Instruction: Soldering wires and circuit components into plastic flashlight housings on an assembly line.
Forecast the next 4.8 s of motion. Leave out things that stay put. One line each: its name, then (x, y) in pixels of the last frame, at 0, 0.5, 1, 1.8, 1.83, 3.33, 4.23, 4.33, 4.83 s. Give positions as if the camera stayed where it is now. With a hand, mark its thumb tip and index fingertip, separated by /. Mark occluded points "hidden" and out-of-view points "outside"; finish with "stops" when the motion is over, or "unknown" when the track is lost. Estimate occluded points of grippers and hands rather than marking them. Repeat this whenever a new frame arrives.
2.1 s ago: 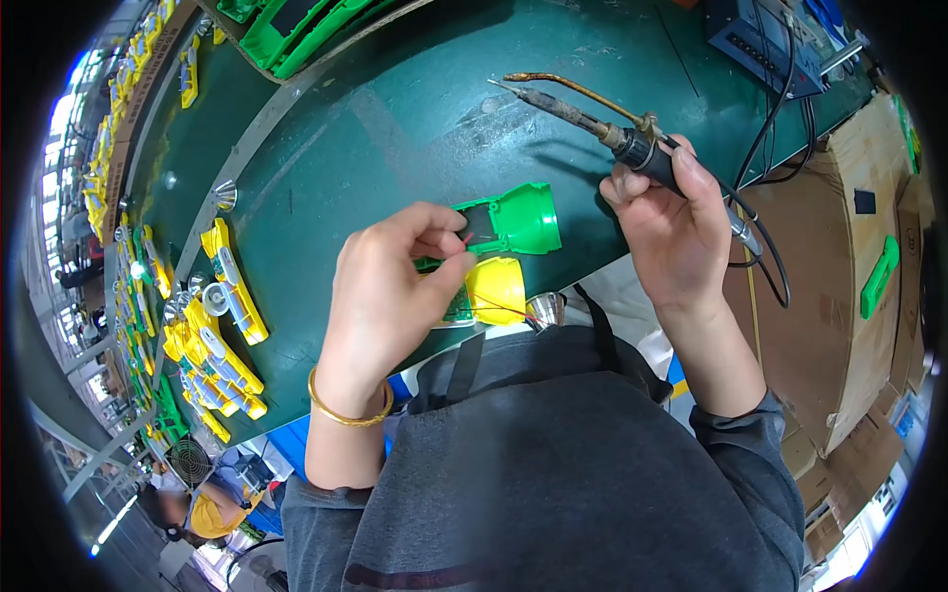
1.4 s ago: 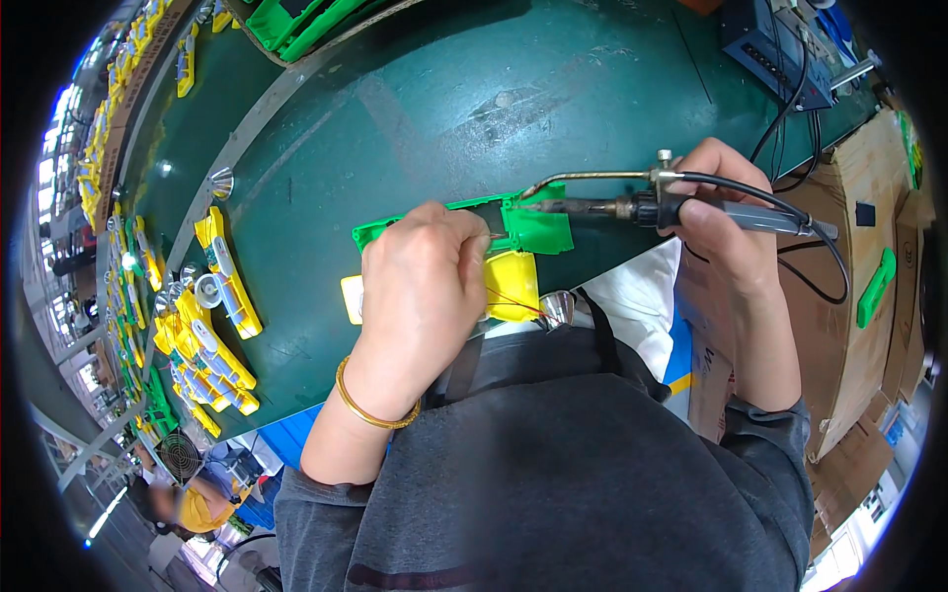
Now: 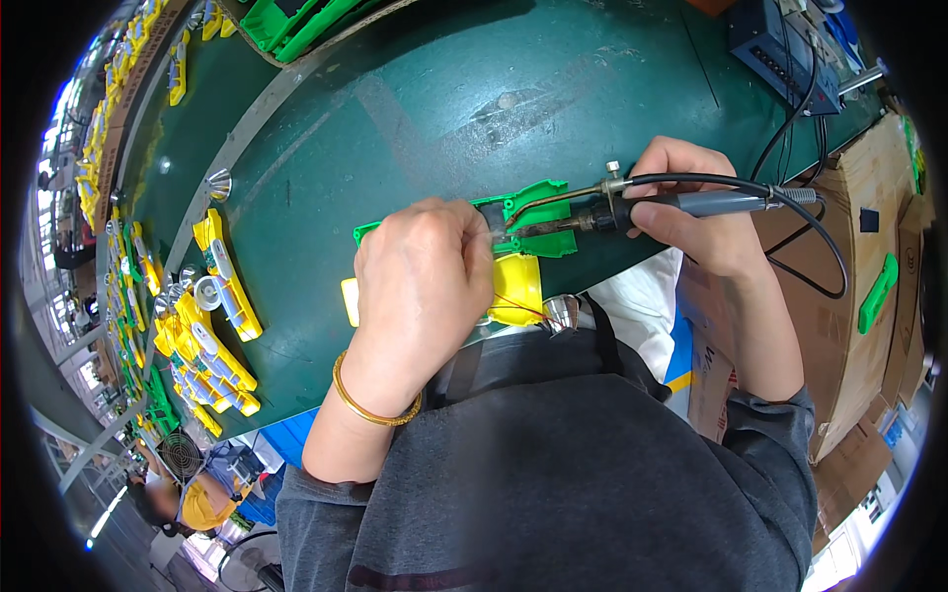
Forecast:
soldering iron with solder feed tube: (607, 213) (648, 202) (609, 170) (648, 160) (659, 163) (691, 184) (498, 220) (494, 222) (668, 279)
green flashlight half-shell: (481, 222) (486, 223) (490, 223) (445, 235) (448, 251) (154, 169) stops
yellow flashlight housing with circuit board: (495, 292) (495, 292) (495, 292) (448, 298) (453, 308) (168, 176) stops
yellow flashlight housing with circuit board: (225, 275) (225, 275) (225, 275) (225, 275) (225, 275) (340, 254) (449, 274) (444, 265) (466, 262)
left hand: (473, 237)/(466, 244) (474, 235)/(466, 244) (465, 239)/(462, 234) (415, 282)/(395, 248) (418, 299)/(391, 264) (342, 300)/(335, 257) (459, 307)/(464, 292) (468, 297)/(465, 286) (470, 289)/(471, 278)
right hand: (634, 216)/(640, 200) (671, 197)/(666, 189) (652, 165)/(625, 171) (684, 169)/(668, 163) (694, 171)/(680, 164) (729, 203)/(708, 178) (544, 220)/(520, 209) (543, 223)/(522, 209) (703, 310)/(691, 269)

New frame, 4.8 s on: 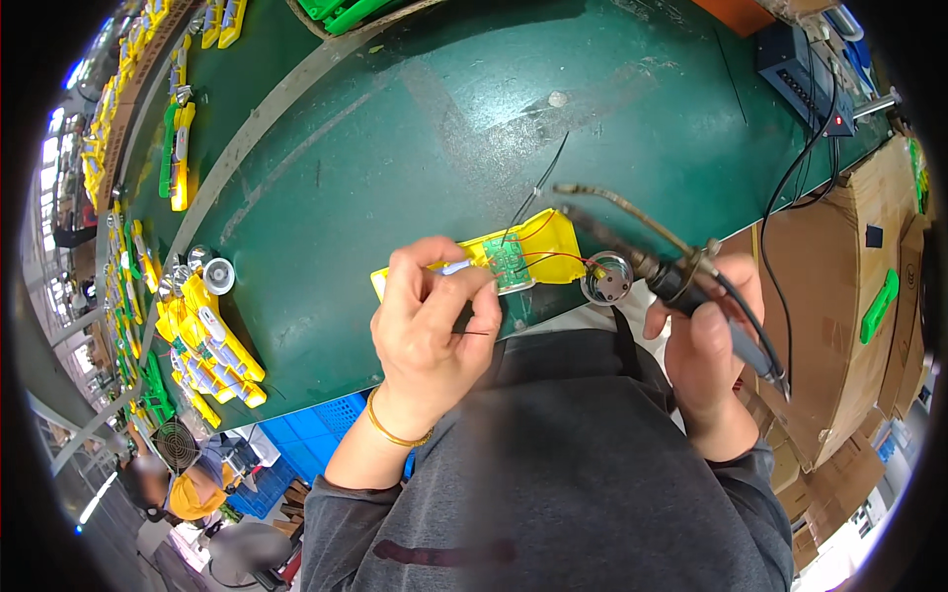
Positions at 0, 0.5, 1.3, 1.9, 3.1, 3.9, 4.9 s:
soldering iron with solder feed tube: (678, 287) (621, 324) (627, 268) (545, 207) (681, 276) (675, 284) (741, 204)
yellow flashlight housing with circuit board: (486, 260) (491, 258) (498, 257) (497, 264) (529, 243) (519, 241) (514, 247)
left hand: (487, 286)/(489, 276) (483, 282)/(481, 278) (486, 276)/(486, 275) (497, 368)/(485, 333) (530, 269)/(530, 263) (514, 271)/(515, 269) unknown
right hand: (709, 318)/(700, 278) (627, 344)/(645, 319) (647, 284)/(650, 262) (574, 223)/(567, 200) (698, 293)/(710, 265) (686, 300)/(698, 274) (765, 211)/(758, 207)

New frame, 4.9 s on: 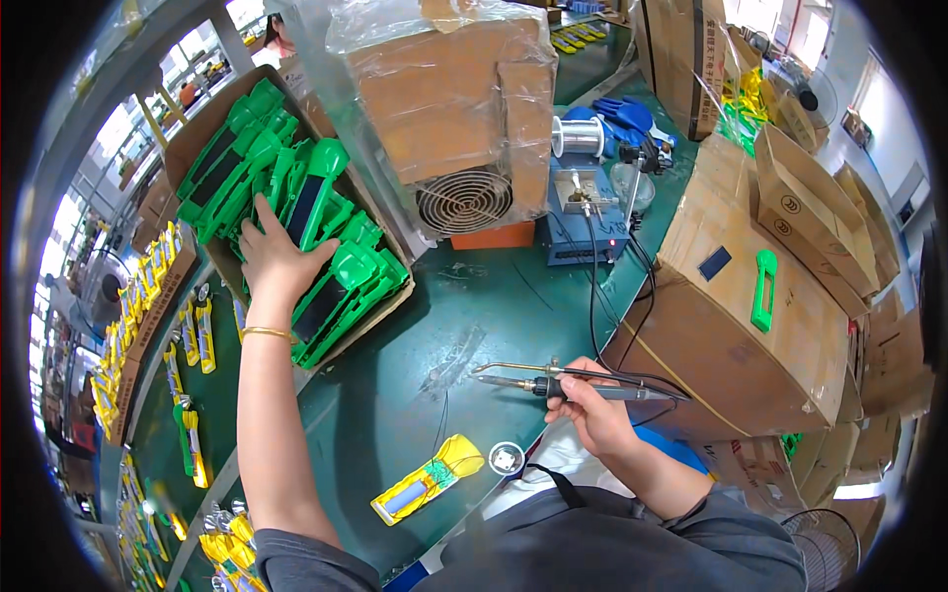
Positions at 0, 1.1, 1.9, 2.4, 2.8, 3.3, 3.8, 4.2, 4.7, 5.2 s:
soldering iron with solder feed tube: (548, 388) (610, 343) (603, 328) (606, 348) (573, 355) (525, 385) (466, 364) (474, 354) (481, 389) (418, 427)
yellow flashlight housing with circuit board: (427, 480) (427, 480) (427, 480) (427, 480) (427, 480) (427, 480) (427, 480) (430, 507) (448, 502) (423, 500)
bunch of green flashlight shells: (338, 289) (419, 348) (406, 330) (413, 325) (431, 360) stops
green flashlight half-shell: hidden hidden hidden (386, 347) (381, 362) (312, 471) (401, 438) (399, 482) stops
left hand: (324, 236)/(251, 190) (425, 376)/(433, 340) (428, 375)/(390, 316) (426, 391)/(407, 355) (358, 412)/(350, 399) (315, 510)/(309, 505) (394, 482)/(386, 460) (437, 530)/(417, 497) (447, 483)/(436, 477) (411, 499)/(400, 491)
right hand: (566, 380)/(563, 380) (632, 333)/(614, 341) (622, 324)/(602, 331) (627, 339)/(607, 347) (596, 344)/(573, 350) (545, 365)/(519, 365) (485, 346)/(465, 358) (494, 340)/(474, 353) (499, 378)/(484, 380) (432, 415)/(425, 418)

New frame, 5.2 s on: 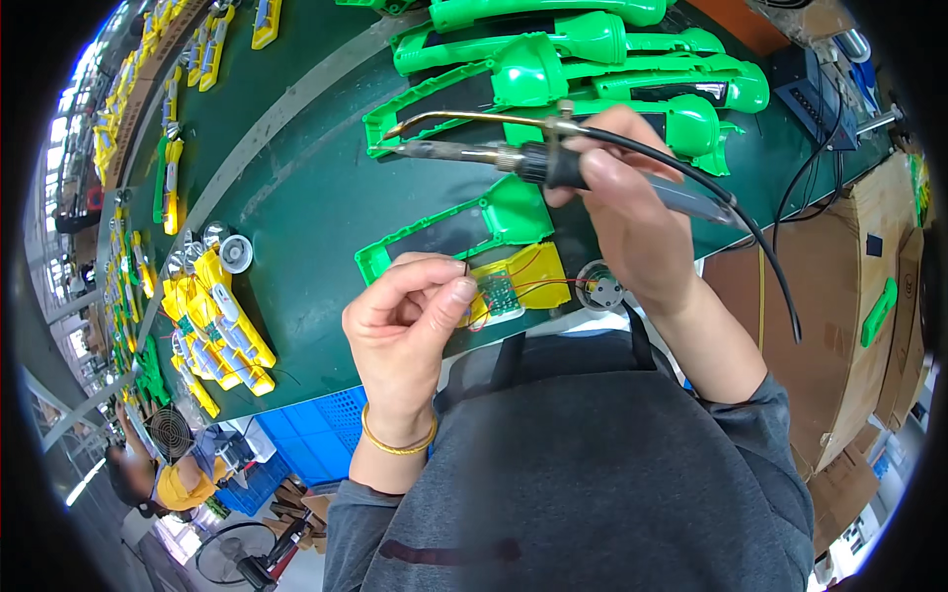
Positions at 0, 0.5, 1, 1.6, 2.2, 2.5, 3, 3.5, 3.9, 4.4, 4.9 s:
soldering iron with solder feed tube: (551, 164) (615, 219) (570, 242) (550, 254) (549, 251) (592, 240) (643, 224) (629, 219) (627, 208) (724, 209) (661, 218)
yellow flashlight housing with circuit board: (486, 293) (467, 313) stops
green flashlight half-shell: (455, 237) (493, 249) (508, 237) stops
left hand: (466, 285)/(454, 265) (417, 278)/(417, 276) (424, 275)/(421, 273) (430, 269)/(425, 274) (430, 268)/(423, 277) (428, 267)/(423, 275) (425, 263)/(420, 245) (505, 298)/(504, 278) (521, 274)/(520, 267) (521, 244)/(518, 239) (530, 244)/(524, 246)
right hand: (593, 157)/(570, 155) (644, 208)/(626, 213) (587, 247)/(599, 225) (557, 267)/(569, 242) (560, 259)/(573, 242) (609, 244)/(620, 227) (675, 220)/(657, 212) (664, 209)/(643, 201) (664, 200)/(640, 193) (756, 203)/(735, 195) (679, 235)/(690, 210)

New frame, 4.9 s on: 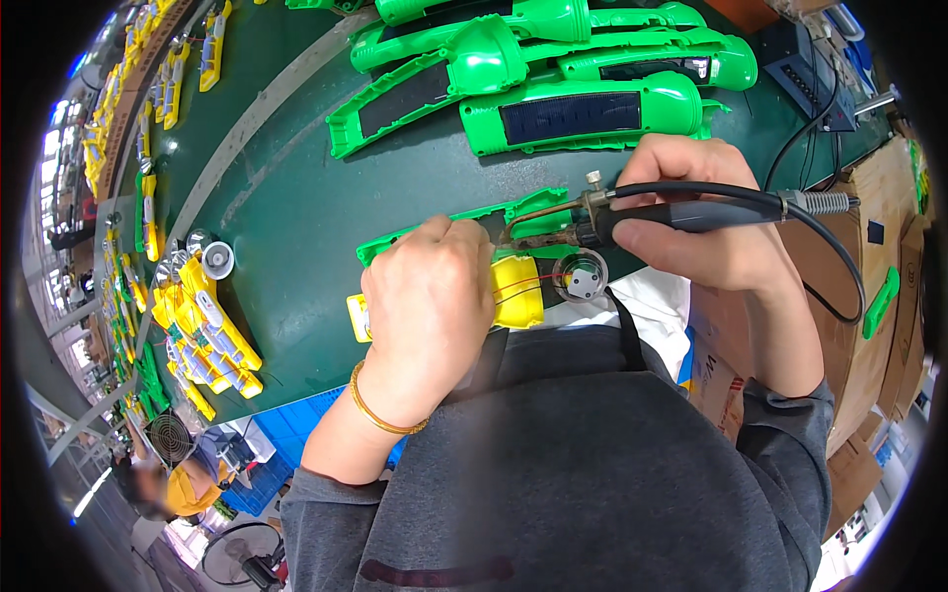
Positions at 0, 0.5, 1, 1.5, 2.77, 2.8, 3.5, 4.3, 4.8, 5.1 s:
soldering iron with solder feed tube: (604, 223) (592, 213) (591, 206) (642, 201) (670, 160) (675, 164) (716, 154) (696, 188) (707, 165) (706, 168)
yellow flashlight housing with circuit board: (498, 296) (498, 296) (498, 296) (498, 296) (498, 296) (461, 287) (209, 69) (248, 40) stops
green flashlight half-shell: (477, 226) (477, 226) (477, 226) (477, 226) (476, 214) (472, 212) (206, 59) (244, 18) stops
yellow flashlight housing with circuit board: hidden hidden hidden hidden hidden hidden (179, 43) outside (146, 125) (169, 307)
left hand: (474, 252)/(468, 255) (480, 242)/(468, 252) (483, 240)/(468, 252) (484, 237)/(472, 247) (440, 221)/(437, 191) (437, 230)/(435, 198) (214, 109)/(183, 79) outside/(229, 12) (178, 149)/(151, 144) (204, 325)/(173, 329)
right hand: (626, 241)/(638, 212) (613, 223)/(624, 197) (609, 219)/(625, 195) (655, 209)/(673, 181) (712, 163)/(682, 156) (715, 166)/(686, 158) (750, 165)/(732, 150) (726, 196)/(709, 187) (745, 187)/(718, 157) (734, 176)/(708, 144)

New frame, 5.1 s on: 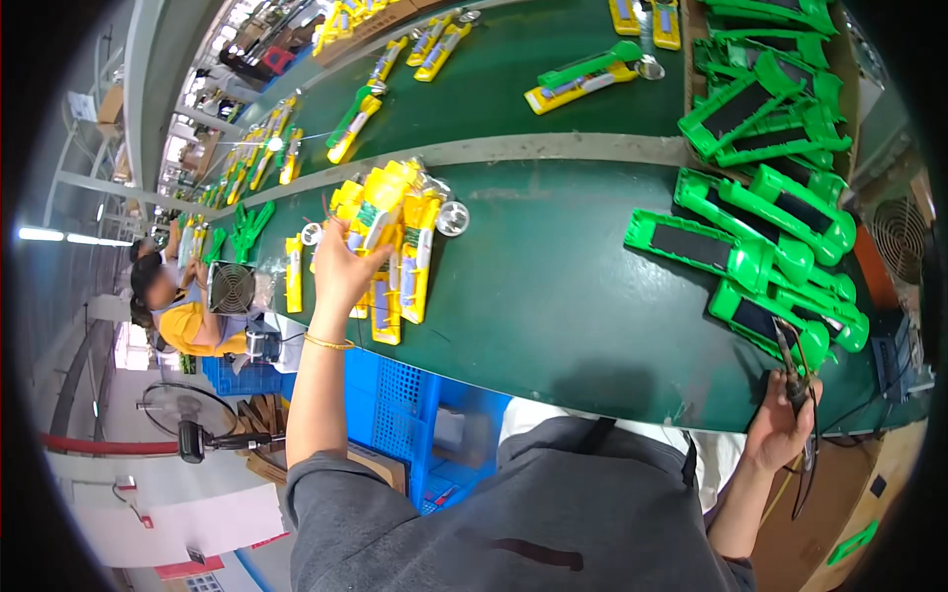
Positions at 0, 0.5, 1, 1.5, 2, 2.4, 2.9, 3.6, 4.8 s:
soldering iron with solder feed tube: (797, 394) (788, 410) (735, 357) (734, 358) (722, 459) (724, 459) (744, 443) (740, 377) (752, 441)
yellow flashlight housing with circuit board: (370, 215) (680, 369) (715, 379) (727, 387) (711, 380) (712, 381) (713, 384) (751, 409) (718, 385)
left hand: (381, 251)/(350, 229) (645, 387)/(659, 348) (611, 401)/(653, 354) (668, 396)/(681, 392) (667, 389)/(673, 385) (669, 391)/(671, 391) (670, 390)/(671, 391) (637, 467)/(638, 434) (674, 389)/(680, 387)
right hand: (809, 407)/(807, 379) (803, 434)/(802, 407) (756, 376)/(743, 361) (749, 377)/(744, 361) (721, 474)/(734, 462) (721, 471)/(735, 462) (746, 452)/(752, 443) (751, 399)/(744, 374) (759, 456)/(770, 442)

